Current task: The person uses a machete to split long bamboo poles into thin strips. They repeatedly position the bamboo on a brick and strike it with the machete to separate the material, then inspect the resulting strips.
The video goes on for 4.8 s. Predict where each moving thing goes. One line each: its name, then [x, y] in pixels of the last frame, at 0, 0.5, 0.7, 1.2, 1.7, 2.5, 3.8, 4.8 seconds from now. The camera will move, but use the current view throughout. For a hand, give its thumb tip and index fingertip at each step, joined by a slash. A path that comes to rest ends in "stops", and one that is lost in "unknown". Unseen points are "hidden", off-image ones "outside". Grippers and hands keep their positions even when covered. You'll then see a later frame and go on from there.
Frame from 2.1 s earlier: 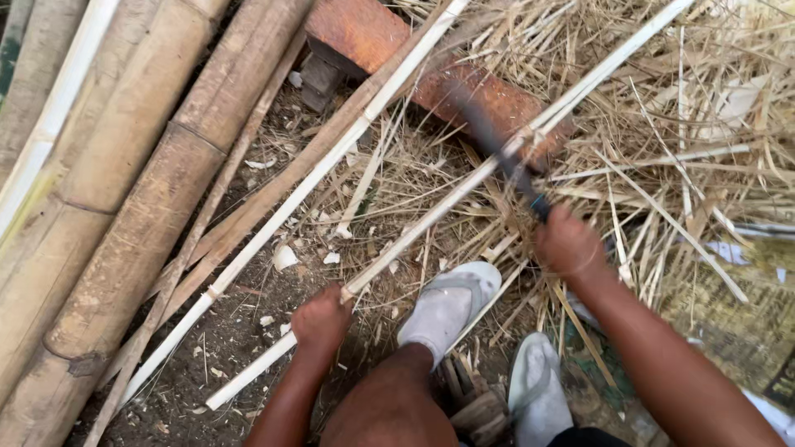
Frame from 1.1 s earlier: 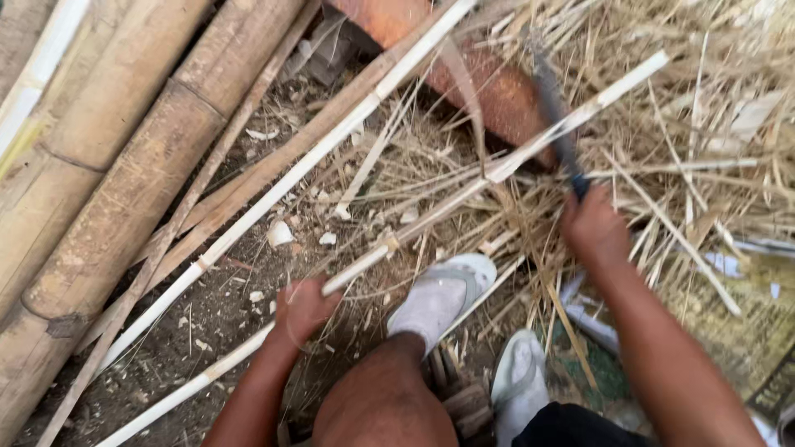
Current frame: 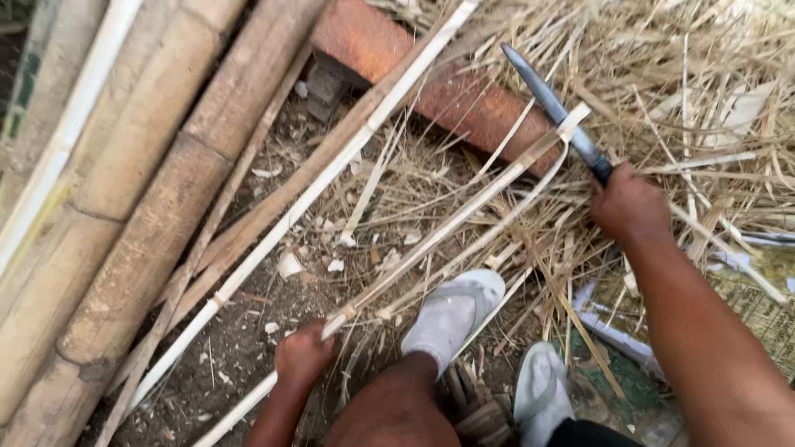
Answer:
machete with black and blue handle: [558, 115] [679, 103] [575, 126] [524, 129] [542, 115] [438, 213] [632, 78] [576, 87]
long thin bamboo strip: [385, 281] [400, 250] [416, 232] [396, 247] [374, 267] [407, 243] [374, 254] [371, 267]
left hand: [332, 331]/[327, 320] [365, 304]/[348, 299] [357, 293]/[355, 317] [338, 300]/[330, 312] [311, 324]/[299, 335] [364, 292]/[356, 296] [315, 313]/[305, 305] [297, 347]/[290, 345]
right hand: [579, 196]/[597, 199] [631, 165]/[643, 179] [588, 207]/[617, 184] [539, 193]/[556, 209] [572, 168]/[599, 174] [480, 256]/[504, 264] [639, 158]/[668, 170] [595, 156]/[622, 172]

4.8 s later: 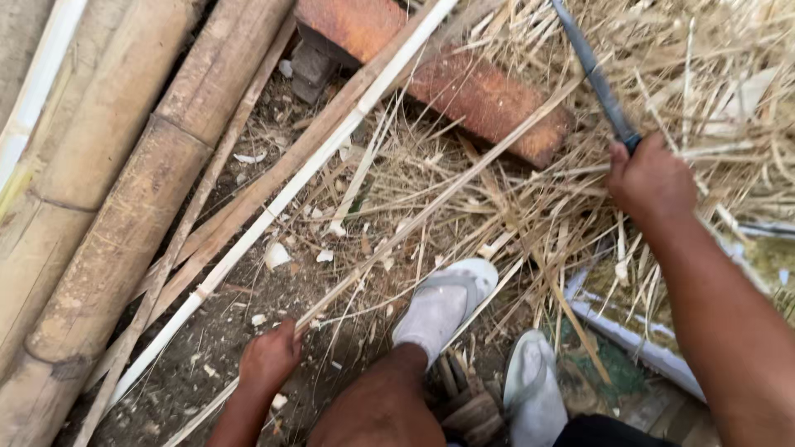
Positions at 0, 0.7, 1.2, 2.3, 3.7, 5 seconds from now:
machete with black and blue handle: [595, 77] [445, 189] [702, 71] [541, 232] [509, 211] [499, 186]
long thin bamboo strip: [373, 258] [419, 224] [366, 249] hidden hidden hidden
left hand: [296, 337]/[288, 334] [371, 269]/[364, 279] [278, 328]/[271, 327] unknown
right hand: [611, 151]/[638, 169] [486, 240]/[513, 247] [679, 134]/[693, 160] [525, 312]/[530, 289] [494, 240]/[501, 237] [478, 246]/[496, 238]

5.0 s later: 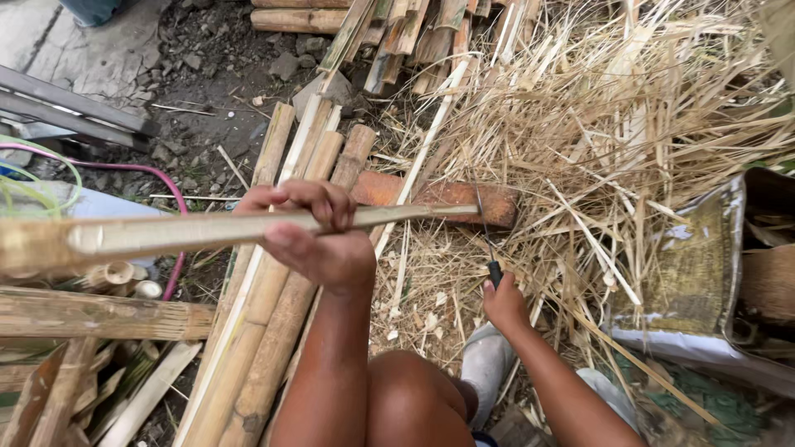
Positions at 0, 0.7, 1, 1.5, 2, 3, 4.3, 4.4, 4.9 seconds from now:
machete with black and blue handle: [486, 236] [472, 239] [444, 216] [482, 224] [433, 238] [418, 200] [500, 228] stops
long thin bamboo strip: [267, 227] [257, 196] [260, 193] [265, 175] [250, 186] [230, 178] [255, 325] stops
tan bamboo strip with pale inner face: [276, 251] [276, 251] [276, 251] [276, 251] [276, 251] [276, 251] [276, 251] [279, 245] [264, 263]
left hand: [276, 226]/[292, 207] [267, 201]/[317, 193] [280, 210]/[337, 200] [285, 213]/[362, 167] [309, 204]/[339, 191] [274, 169]/[286, 174] [332, 302]/[323, 297] [331, 305]/[324, 297] [335, 283]/[326, 279]
right hand: [489, 285]/[508, 275] [468, 271]/[479, 274] [454, 295]/[460, 287] [485, 279]/[496, 278] [435, 289]/[444, 273] [444, 269]/[454, 261] [517, 294]/[534, 285] stops

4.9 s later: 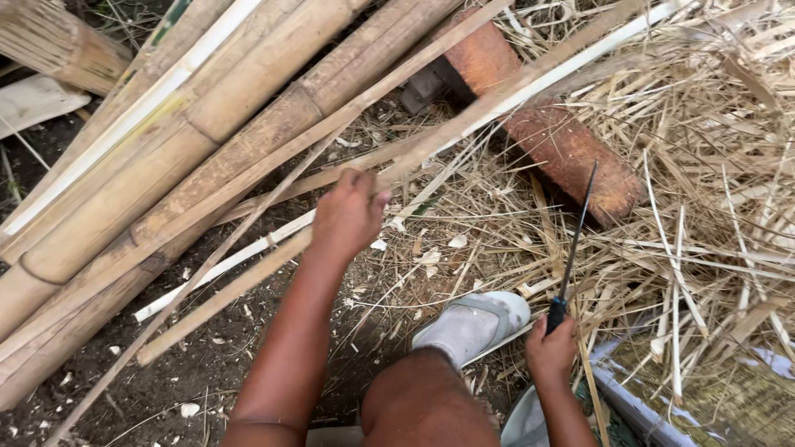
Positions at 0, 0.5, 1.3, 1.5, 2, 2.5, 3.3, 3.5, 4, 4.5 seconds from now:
machete with black and blue handle: [575, 242] [579, 245] [593, 250] [593, 247] [594, 249] [587, 247] [596, 245] [598, 248] [591, 262] [615, 253]
long thin bamboo strip: [255, 171] [255, 171] [255, 171] [255, 171] [255, 171] [255, 171] [244, 176] [230, 151] hidden hidden
tan bamboo strip with pale inner face: [397, 171] [521, 263] [521, 263] [521, 263] [521, 263] [521, 263] [521, 263] [521, 263] [638, 186] [708, 172]
pair of white and tan bamboo strips: [441, 147] [441, 147] [409, 161] [393, 145] [365, 164] [421, 193] [405, 184] stops
left hand: [387, 194]/[373, 174] [514, 238]/[502, 203] [358, 196]/[343, 188] [350, 179]/[330, 182] [357, 179]/[341, 185] [345, 264]/[329, 263] [295, 158]/[276, 143] [293, 140]/[263, 116] [467, 303]/[459, 309] [548, 232]/[540, 239]
right hand: [542, 318]/[561, 317] [545, 317]/[561, 317] [547, 319]/[564, 326] [549, 318]/[564, 327] [553, 316]/[569, 319] [552, 314]/[567, 317] [553, 320]/[572, 323] [557, 321]/[574, 323] [559, 317]/[576, 320] [577, 319]/[571, 328]

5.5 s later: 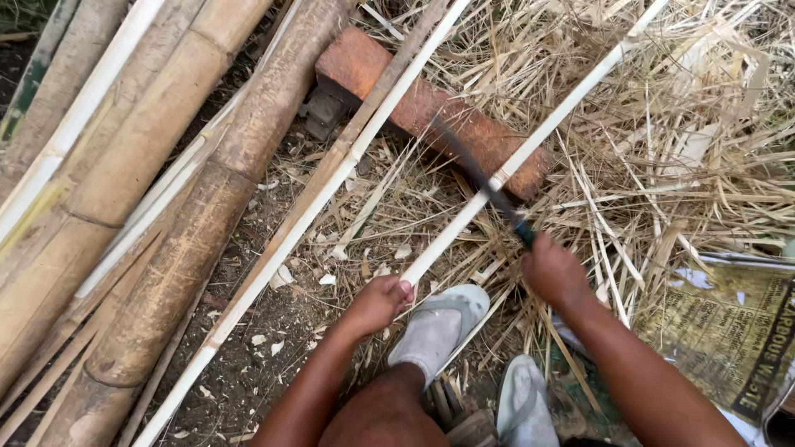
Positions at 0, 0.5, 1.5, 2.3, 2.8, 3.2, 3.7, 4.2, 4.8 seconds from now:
machete with black and blue handle: [482, 180] [507, 148] [540, 151] [515, 145] [419, 253] [460, 212] [574, 124] [483, 199] [413, 261]
tan bamboo strip with pale inner face: [509, 170] [507, 160] [489, 189] [486, 182] [464, 200] [464, 198] [429, 239] [425, 242] [427, 251]
left hand: [406, 283]/[409, 301] [398, 282]/[402, 304] [359, 317]/[363, 334] [350, 308]/[348, 334] [347, 313]/[342, 335] [333, 330]/[324, 353] [351, 300]/[348, 305] [384, 284]/[379, 311] [391, 282]/[390, 303]
right hand: [527, 247]/[538, 248] [537, 245]/[544, 247] [579, 228]/[595, 220] [562, 219]/[570, 219] [521, 249]/[532, 250] [542, 249]/[543, 242] [589, 206]/[614, 201] [571, 228]/[587, 226] [514, 262]/[531, 271]

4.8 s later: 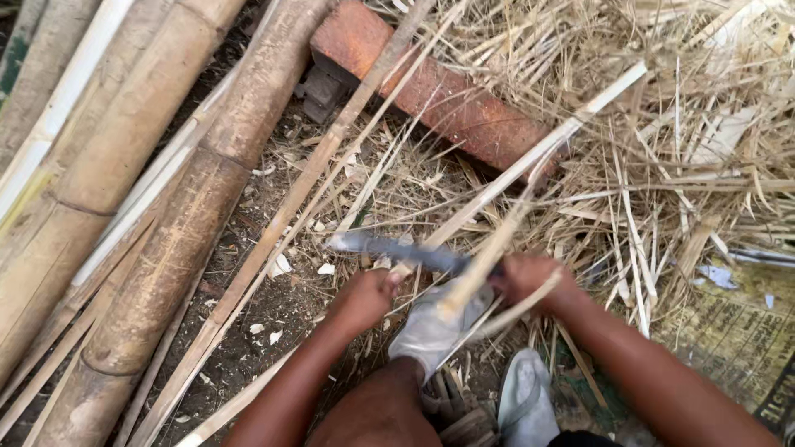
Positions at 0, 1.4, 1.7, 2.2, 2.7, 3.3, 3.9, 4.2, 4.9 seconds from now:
machete with black and blue handle: [416, 255] [746, 141] [678, 193] [663, 219] [540, 268] [700, 262] [670, 269] [541, 290] [435, 238]
tan bamboo strip with pale inner face: [429, 246] [417, 253] [439, 199] [406, 207] [443, 179] [443, 179] [441, 187] [460, 194] [457, 202]
short flat bamboo shaving: hidden hidden hidden [498, 178] [428, 121] [496, 126] [612, 134] stops
left hand: [393, 276]/[392, 297] [353, 310]/[352, 314] [441, 186]/[438, 173] [348, 276]/[329, 252] [445, 213]/[430, 167] [543, 228]/[537, 185] [390, 271]/[374, 260] [413, 257]/[402, 258] [405, 270]/[393, 270]
right hand: [519, 257]/[537, 266] [725, 170]/[679, 185] [629, 269]/[585, 271] [565, 288]/[541, 286] [534, 279]/[530, 282] [604, 318]/[589, 302] [650, 295]/[612, 291] [545, 336]/[514, 344] [482, 268]/[509, 269]

